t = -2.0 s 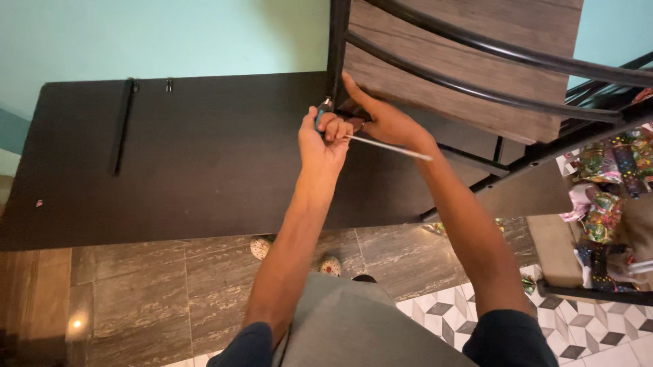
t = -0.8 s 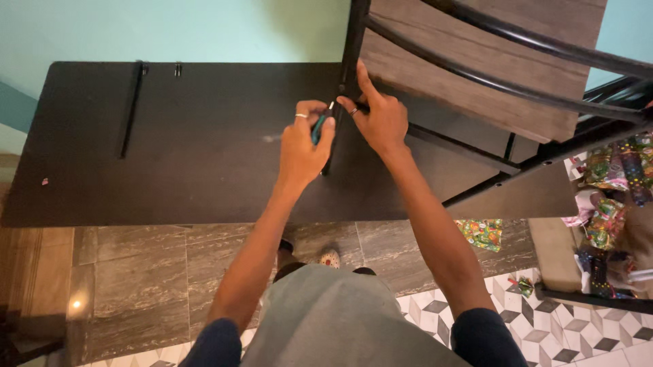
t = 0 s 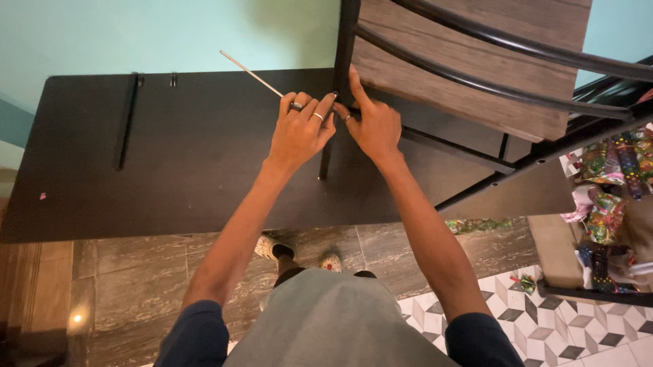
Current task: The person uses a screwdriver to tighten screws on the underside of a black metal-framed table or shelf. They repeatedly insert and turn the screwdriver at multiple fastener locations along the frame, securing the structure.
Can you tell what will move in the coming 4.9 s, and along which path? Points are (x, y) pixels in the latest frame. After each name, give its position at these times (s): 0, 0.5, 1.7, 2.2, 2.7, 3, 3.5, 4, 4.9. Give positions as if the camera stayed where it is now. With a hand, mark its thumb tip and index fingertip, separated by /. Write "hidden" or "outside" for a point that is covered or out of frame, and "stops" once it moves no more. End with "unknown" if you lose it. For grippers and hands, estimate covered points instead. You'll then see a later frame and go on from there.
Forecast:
teal and black T-handle screwdriver: (289, 102) (289, 102) (342, 142) (344, 131) (344, 159) (307, 130) (285, 105) (289, 102) (319, 119)
left hand: (330, 113)/(330, 93) (331, 112)/(329, 93) (311, 109)/(330, 109) (317, 111)/(334, 102) (323, 128)/(343, 120) (316, 119)/(316, 116) (327, 116)/(323, 99) (330, 113)/(327, 95) (334, 100)/(328, 100)
right hand: (335, 108)/(352, 64) (333, 109)/(352, 65) (349, 134)/(343, 77) (345, 125)/(348, 71) (343, 120)/(347, 73) (336, 118)/(352, 68) (334, 115)/(350, 67) (333, 116)/(348, 67) (339, 122)/(348, 69)

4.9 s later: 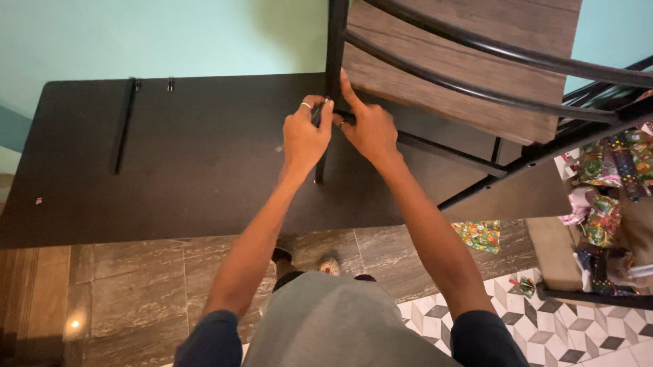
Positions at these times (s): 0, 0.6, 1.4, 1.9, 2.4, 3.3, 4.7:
teal and black T-handle screwdriver: (315, 118) (341, 139) (339, 129) (334, 130) (334, 130) (332, 117) (320, 126)
left hand: (330, 99)/(324, 100) (313, 105)/(328, 106) (316, 108)/(334, 103) (313, 109)/(331, 104) (307, 114)/(325, 117) (335, 122)/(320, 104) (305, 121)/(339, 152)
right hand: (335, 122)/(344, 70) (347, 131)/(338, 76) (334, 110)/(350, 77) (340, 118)/(347, 75) (340, 119)/(348, 74) (336, 117)/(349, 71) (331, 113)/(329, 92)

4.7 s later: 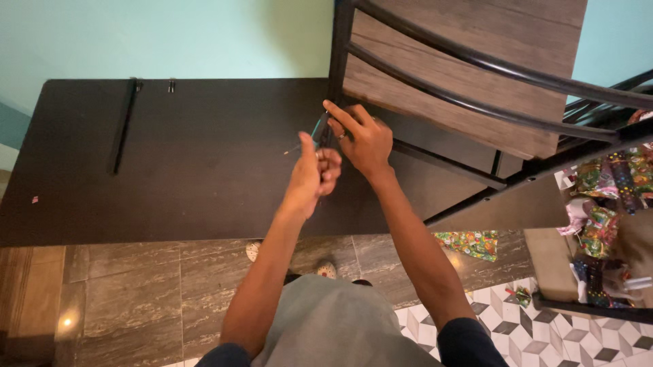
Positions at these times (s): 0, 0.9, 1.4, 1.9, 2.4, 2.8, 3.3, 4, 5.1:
teal and black T-handle screwdriver: (317, 136) (323, 150) (326, 129) (331, 130) (312, 113) (312, 140) (308, 138) (318, 131) (333, 137)
left hand: (302, 131)/(337, 161) (313, 128)/(316, 129) (304, 122)/(324, 120) (334, 131)/(317, 117) (321, 117)/(314, 120) (304, 125)/(329, 131) (321, 158)/(298, 146) (326, 132)/(317, 123) (344, 148)/(311, 123)
right hand: (328, 122)/(326, 102) (338, 122)/(338, 83) (336, 133)/(340, 84) (329, 124)/(344, 82) (329, 113)/(346, 78) (329, 117)/(346, 82) (330, 113)/(347, 80) (329, 118)/(343, 77) (331, 113)/(340, 76)

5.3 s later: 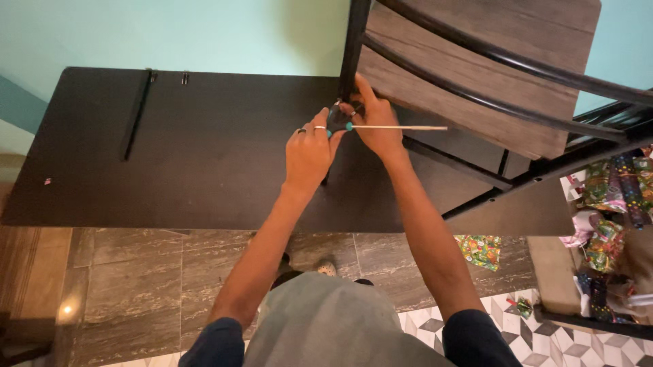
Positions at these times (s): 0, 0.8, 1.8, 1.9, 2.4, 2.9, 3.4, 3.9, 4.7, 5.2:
teal and black T-handle screwdriver: (346, 126) (322, 132) (331, 118) (331, 118) (331, 131) (340, 140) (345, 129) (345, 118) (319, 132) (330, 121)
left hand: (345, 130)/(324, 107) (313, 122)/(330, 133) (337, 122)/(323, 121) (337, 124)/(323, 122) (333, 119)/(323, 124) (319, 114)/(337, 131) (324, 116)/(321, 109) (342, 123)/(326, 115) (306, 128)/(337, 159) (337, 123)/(325, 115)
right hand: (343, 106)/(356, 72) (340, 108)/(354, 74) (342, 104)/(358, 69) (342, 104)/(358, 68) (349, 116)/(354, 73) (347, 120)/(351, 75) (341, 107)/(353, 72) (345, 110)/(352, 72) (342, 113)/(355, 74) (340, 114)/(352, 75)

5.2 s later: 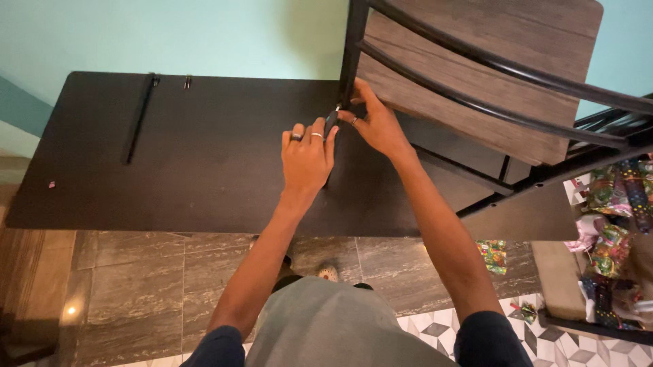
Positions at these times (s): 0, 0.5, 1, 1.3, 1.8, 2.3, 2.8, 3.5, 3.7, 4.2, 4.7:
teal and black T-handle screwdriver: (329, 123) (341, 144) (343, 128) (344, 127) (312, 124) (322, 133) (324, 130) (337, 123) (340, 122) (328, 115) (314, 134)
left hand: (336, 126)/(323, 118) (324, 121)/(338, 131) (316, 117)/(330, 119) (353, 141)/(326, 121) (308, 112)/(331, 138) (304, 127)/(331, 155) (335, 128)/(321, 121) (318, 116)/(331, 127) (317, 114)/(327, 122) (332, 123)/(321, 127) (299, 117)/(330, 152)

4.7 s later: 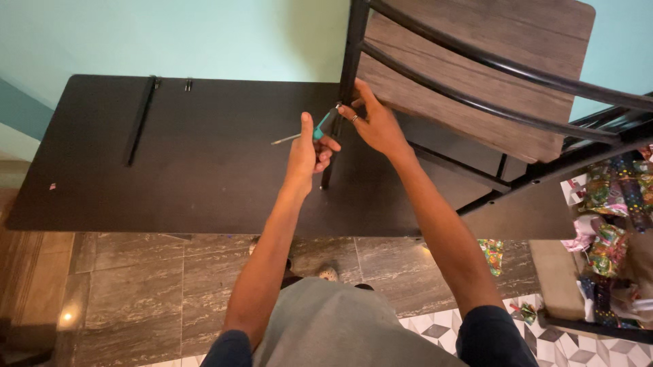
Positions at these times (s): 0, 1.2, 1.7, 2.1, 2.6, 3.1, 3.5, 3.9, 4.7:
teal and black T-handle screwdriver: (317, 133) (345, 141) (354, 126) (331, 114) (326, 134) (329, 133) (317, 141) (307, 148) (325, 153)
left hand: (303, 116)/(332, 152) (330, 107)/(339, 103) (333, 108)/(338, 119) (341, 112)/(335, 117) (316, 119)/(326, 162) (317, 121)/(315, 131) (349, 108)/(338, 107) (347, 105)/(337, 106) (331, 109)/(337, 127)
right hand: (342, 111)/(354, 81) (353, 117)/(356, 74) (346, 116)/(354, 77) (346, 115)/(357, 76) (343, 115)/(356, 77) (343, 116)/(355, 78) (356, 121)/(356, 78) (354, 120)/(357, 78) (343, 116)/(355, 78)

